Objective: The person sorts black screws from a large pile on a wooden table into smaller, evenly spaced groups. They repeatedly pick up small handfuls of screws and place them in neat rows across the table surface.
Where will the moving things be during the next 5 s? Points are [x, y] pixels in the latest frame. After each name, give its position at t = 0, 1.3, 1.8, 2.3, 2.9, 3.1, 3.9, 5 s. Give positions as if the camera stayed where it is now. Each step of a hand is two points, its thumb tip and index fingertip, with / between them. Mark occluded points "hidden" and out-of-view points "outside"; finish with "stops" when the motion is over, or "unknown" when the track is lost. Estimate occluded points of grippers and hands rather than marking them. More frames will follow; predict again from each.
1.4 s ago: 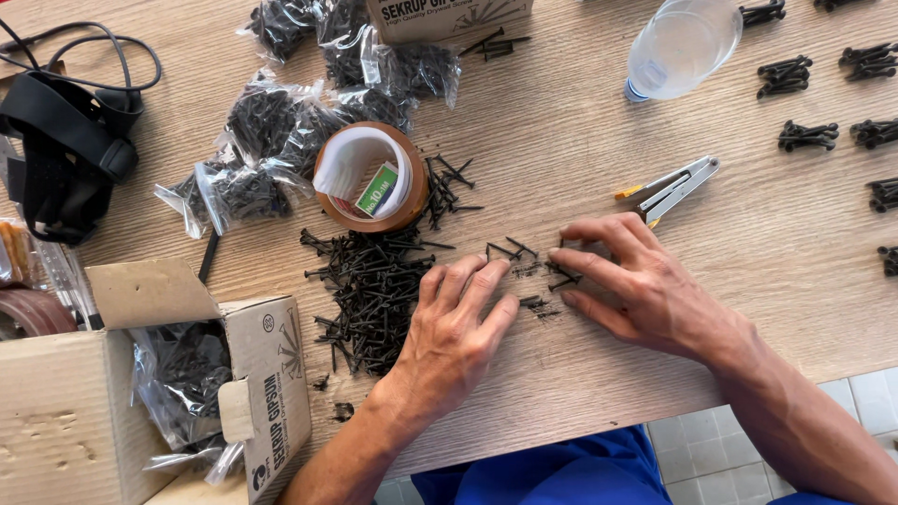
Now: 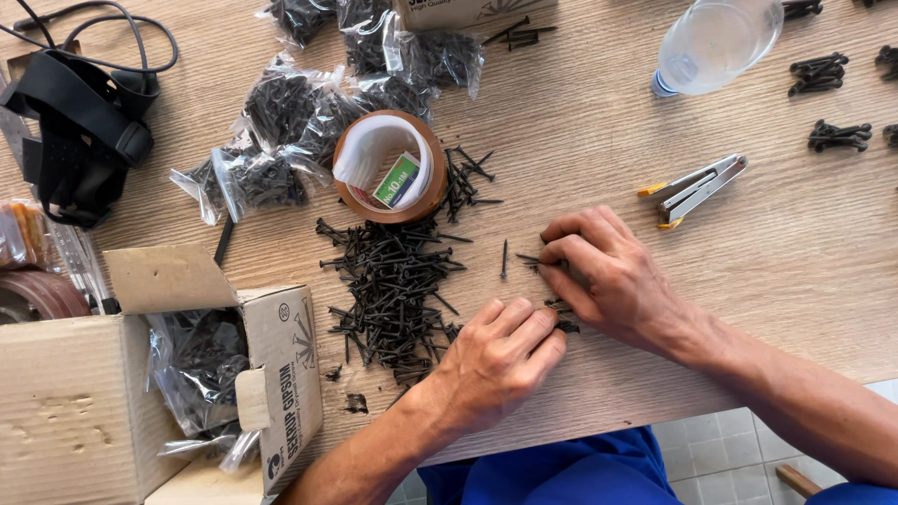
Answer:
bunch of black screws: [556, 292] [550, 325] [556, 326] [556, 329] [548, 267] [551, 267] [548, 323] [813, 215]
left hand: [552, 336]/[547, 343] [548, 337]/[546, 350] [549, 340]/[546, 349] [550, 340]/[547, 348] [553, 334]/[559, 325] [549, 334]/[550, 313] [540, 336]/[543, 298] [789, 251]/[821, 181]
right hand: [542, 263]/[545, 258] [514, 232]/[497, 236] [462, 244]/[472, 233] [536, 223]/[549, 218] [543, 262]/[545, 243] [545, 277]/[542, 243] [556, 335]/[542, 308] [828, 231]/[821, 197]

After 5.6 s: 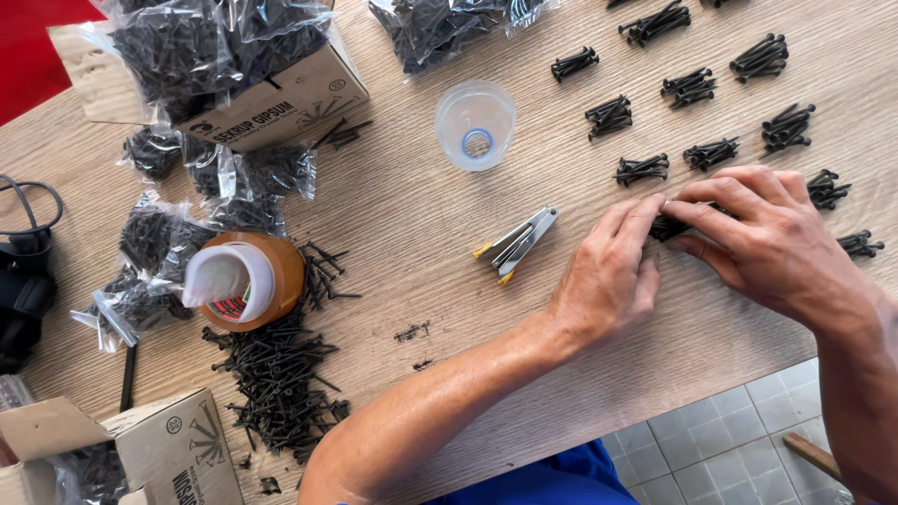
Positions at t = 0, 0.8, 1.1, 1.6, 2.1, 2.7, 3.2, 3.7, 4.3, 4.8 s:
bunch of black screws: hidden hidden [335, 270] [408, 321] [409, 327] [409, 336] [405, 349] [405, 340] stops
left hand: [644, 261]/[659, 194] [224, 337]/[233, 337] [207, 339]/[210, 336] [381, 342]/[377, 326] [397, 338]/[389, 320] [405, 345]/[394, 321] [395, 352]/[404, 354] [399, 346]/[398, 339] [389, 347]/[396, 346] [393, 348]/[401, 348]
right hand: [675, 240]/[665, 203] [366, 286]/[361, 277] [343, 260]/[334, 245] [431, 322]/[411, 310] [440, 318]/[427, 318] [433, 313]/[417, 310] [399, 281]/[402, 276] [392, 294]/[387, 284] [371, 257]/[365, 263] [361, 260]/[365, 264]

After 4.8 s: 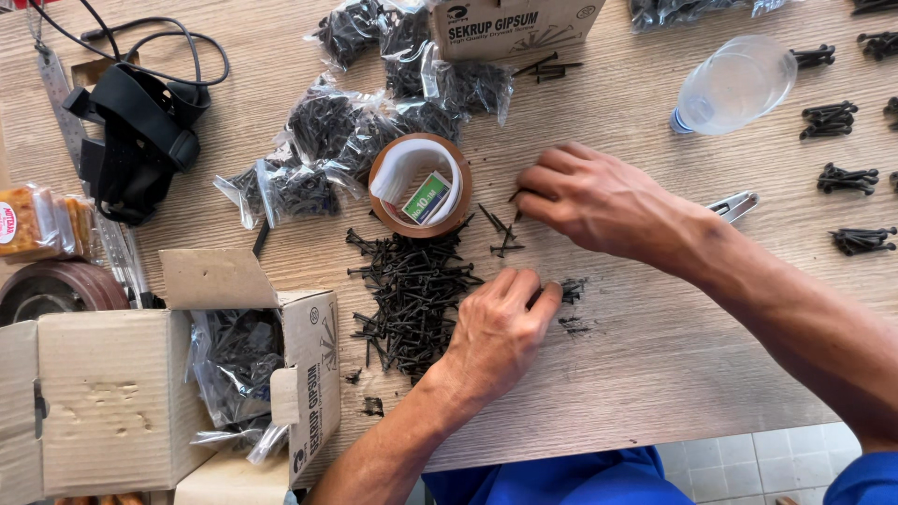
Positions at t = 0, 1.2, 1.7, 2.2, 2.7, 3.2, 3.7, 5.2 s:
bunch of black screws: [565, 290] [585, 310] [779, 321] [842, 304] [772, 307] [862, 302] stops
bunch of black screws: hidden hidden hidden hidden hidden hidden [525, 290] [551, 306]
left hand: [545, 294]/[551, 296] [571, 317]/[581, 294] [754, 333]/[770, 311] [812, 310]/[834, 294] [754, 327]/[773, 302] [455, 238]/[465, 216] [494, 278]/[504, 259] [539, 313]/[541, 318]
right hand: [538, 199]/[535, 205] [594, 322]/[584, 299] [801, 340]/[791, 304] [858, 320]/[847, 286] [791, 317]/[782, 285] [531, 266]/[509, 229] [541, 288]/[522, 283] [521, 258]/[513, 252]

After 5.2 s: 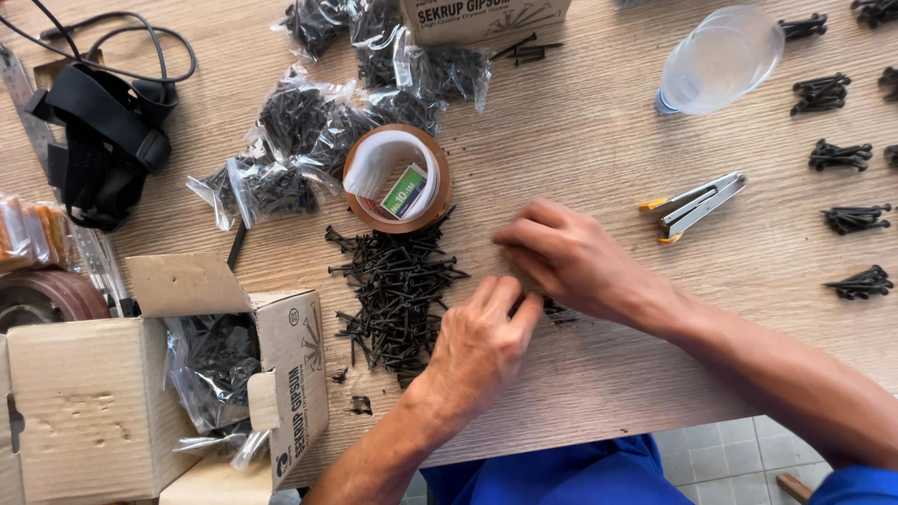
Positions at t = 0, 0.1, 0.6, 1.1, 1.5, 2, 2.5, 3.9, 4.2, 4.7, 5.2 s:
bunch of black screws: [540, 299] [539, 304] [540, 303] [547, 299] [547, 312] stops
left hand: [528, 306]/[531, 311] [532, 316]/[531, 321] [532, 307]/[532, 307] [525, 311]/[533, 300] [531, 329]/[533, 327] [529, 332]/[535, 322] [530, 329]/[536, 318] [534, 336]/[540, 316] stops
right hand: [508, 251]/[499, 245] [472, 232]/[466, 221] [535, 242]/[544, 240] [542, 274]/[540, 270] [455, 294]/[426, 241] [526, 257]/[527, 238] [538, 275]/[535, 234] [559, 286]/[561, 268] [566, 294]/[570, 288] [563, 270]/[558, 262] [545, 268]/[540, 244]

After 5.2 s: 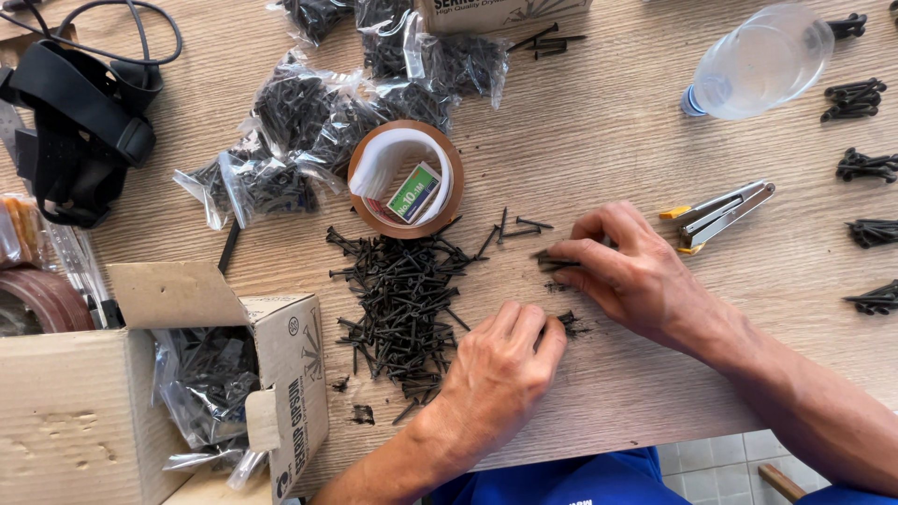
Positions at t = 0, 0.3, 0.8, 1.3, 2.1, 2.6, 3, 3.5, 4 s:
bunch of black screws: [563, 323] [563, 324] [554, 307] [544, 318] [547, 319] [683, 357] [786, 292] [792, 239] [794, 234]
left hand: [545, 345]/[551, 324] [545, 347]/[549, 328] [525, 314]/[533, 297] [512, 333]/[526, 301] [519, 327]/[547, 305] [653, 365]/[681, 347] [751, 291]/[761, 296] [746, 233]/[766, 227] [743, 235]/[766, 223]
right hand: [557, 273]/[553, 249] [540, 272]/[536, 259] [551, 309]/[541, 289] [553, 335]/[537, 300] [565, 325]/[556, 313] [704, 376]/[678, 350] [808, 304]/[790, 282] [819, 239]/[794, 222] [794, 249]/[796, 214]

